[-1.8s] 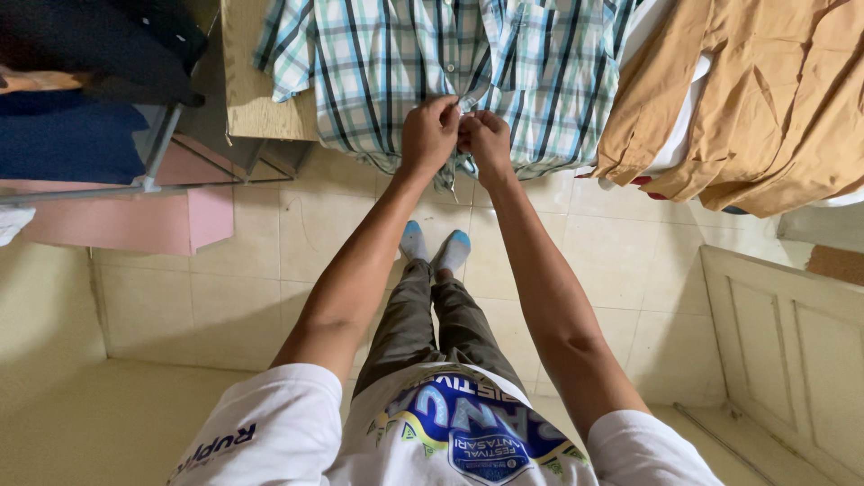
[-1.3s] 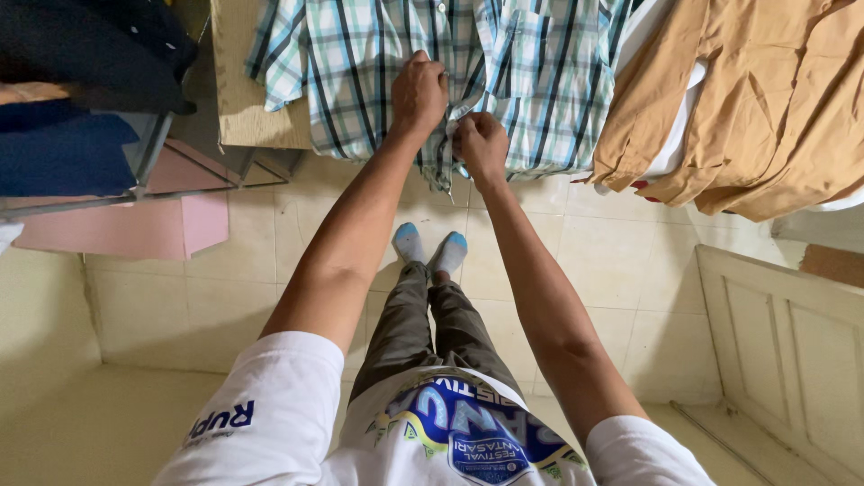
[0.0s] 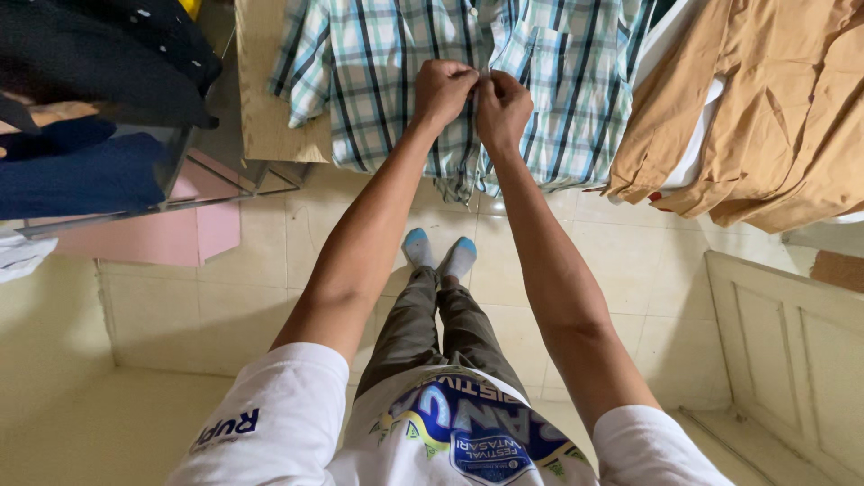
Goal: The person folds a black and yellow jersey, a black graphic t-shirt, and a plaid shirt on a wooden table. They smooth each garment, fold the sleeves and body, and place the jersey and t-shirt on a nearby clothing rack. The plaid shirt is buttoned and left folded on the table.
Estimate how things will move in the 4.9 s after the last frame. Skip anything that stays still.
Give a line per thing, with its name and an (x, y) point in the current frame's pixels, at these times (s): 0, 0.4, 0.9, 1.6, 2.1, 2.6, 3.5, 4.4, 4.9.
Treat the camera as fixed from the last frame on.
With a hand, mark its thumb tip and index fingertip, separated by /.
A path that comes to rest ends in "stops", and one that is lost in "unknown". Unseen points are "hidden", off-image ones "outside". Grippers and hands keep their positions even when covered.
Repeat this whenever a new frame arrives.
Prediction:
left hand: (474, 72)/(475, 74) (477, 68)/(477, 80) (475, 69)/(476, 76) (471, 35)/(468, 18) (459, 49)/(461, 45) (462, 57)/(464, 48) (468, 55)/(473, 51) (466, 51)/(471, 51) (467, 46)/(470, 46)
right hand: (490, 78)/(484, 76) (484, 73)/(479, 76) (483, 74)/(483, 83) (478, 89)/(477, 95) (471, 41)/(481, 46) (470, 45)/(476, 54) (487, 51)/(476, 54) (477, 51)/(475, 52) (475, 52)/(477, 48)

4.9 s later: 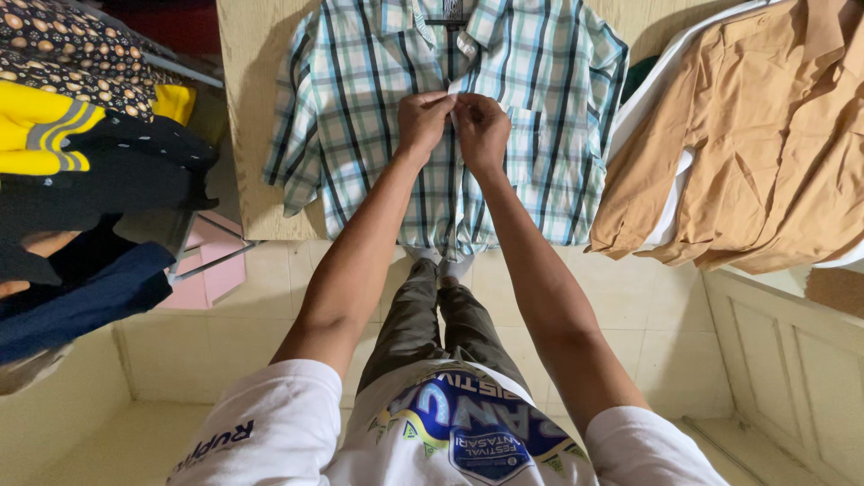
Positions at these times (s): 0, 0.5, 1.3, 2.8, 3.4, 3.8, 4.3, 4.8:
blue and white plaid shirt: (454, 121) (452, 125) (459, 130) (462, 143) stops
left hand: (453, 96)/(456, 94) (451, 98)/(452, 94) (442, 54)/(428, 67) (456, 76)/(457, 74) (452, 86)/(458, 82) (451, 87)/(458, 84) (461, 83)/(463, 85) (453, 81)/(457, 84)
right hand: (460, 104)/(462, 99) (462, 104)/(463, 108) (467, 116)/(468, 120) (479, 70)/(471, 77) (471, 80)/(465, 85) (473, 82)/(468, 88) (466, 84)/(467, 91) (462, 81)/(469, 95)

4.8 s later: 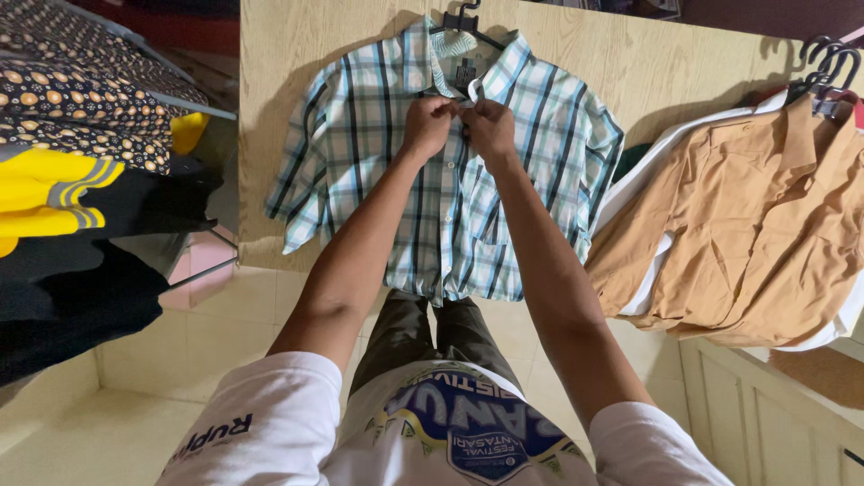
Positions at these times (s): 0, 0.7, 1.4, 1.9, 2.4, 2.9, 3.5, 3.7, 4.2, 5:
left hand: (453, 105)/(457, 108) (454, 105)/(453, 110) (459, 75)/(457, 69) (465, 75)/(463, 84) (468, 72)/(466, 83) (471, 74)/(466, 83) (466, 79)/(471, 89) (469, 89)/(471, 92) (468, 79)/(472, 80) (467, 78)/(467, 84)
right hand: (462, 108)/(467, 123) (469, 111)/(467, 117) (477, 79)/(486, 89) (483, 78)/(476, 84) (483, 76)/(480, 78) (486, 78)/(481, 81) (480, 79)/(474, 90) stops

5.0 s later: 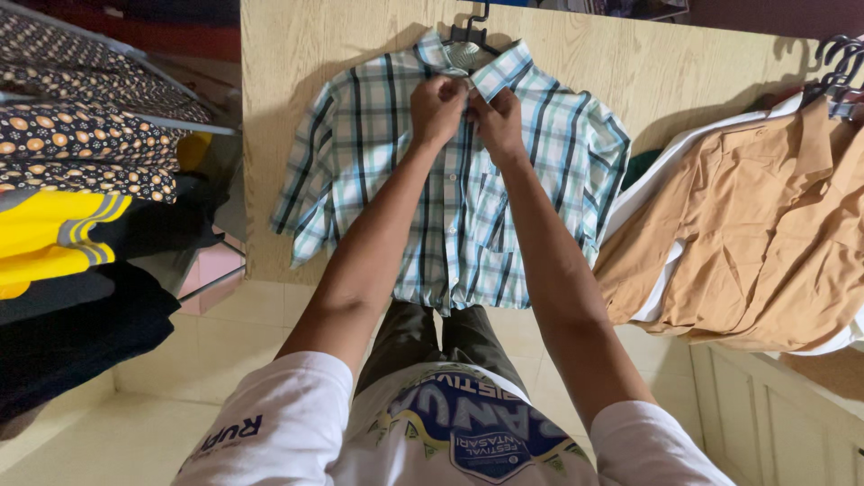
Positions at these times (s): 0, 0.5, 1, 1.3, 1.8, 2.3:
blue and white plaid shirt: (456, 177) (452, 177) (445, 194) (441, 199) (443, 189) (445, 192)
left hand: (463, 84)/(463, 90) (449, 125)/(445, 110) (407, 126)/(392, 110) (430, 89)/(404, 63) (442, 111)/(427, 88) (404, 67)/(371, 38)
right hand: (473, 89)/(471, 97) (485, 111)/(494, 110) (493, 161)/(511, 141) (491, 159)/(508, 139) (453, 143)/(464, 110) (488, 115)/(510, 84)

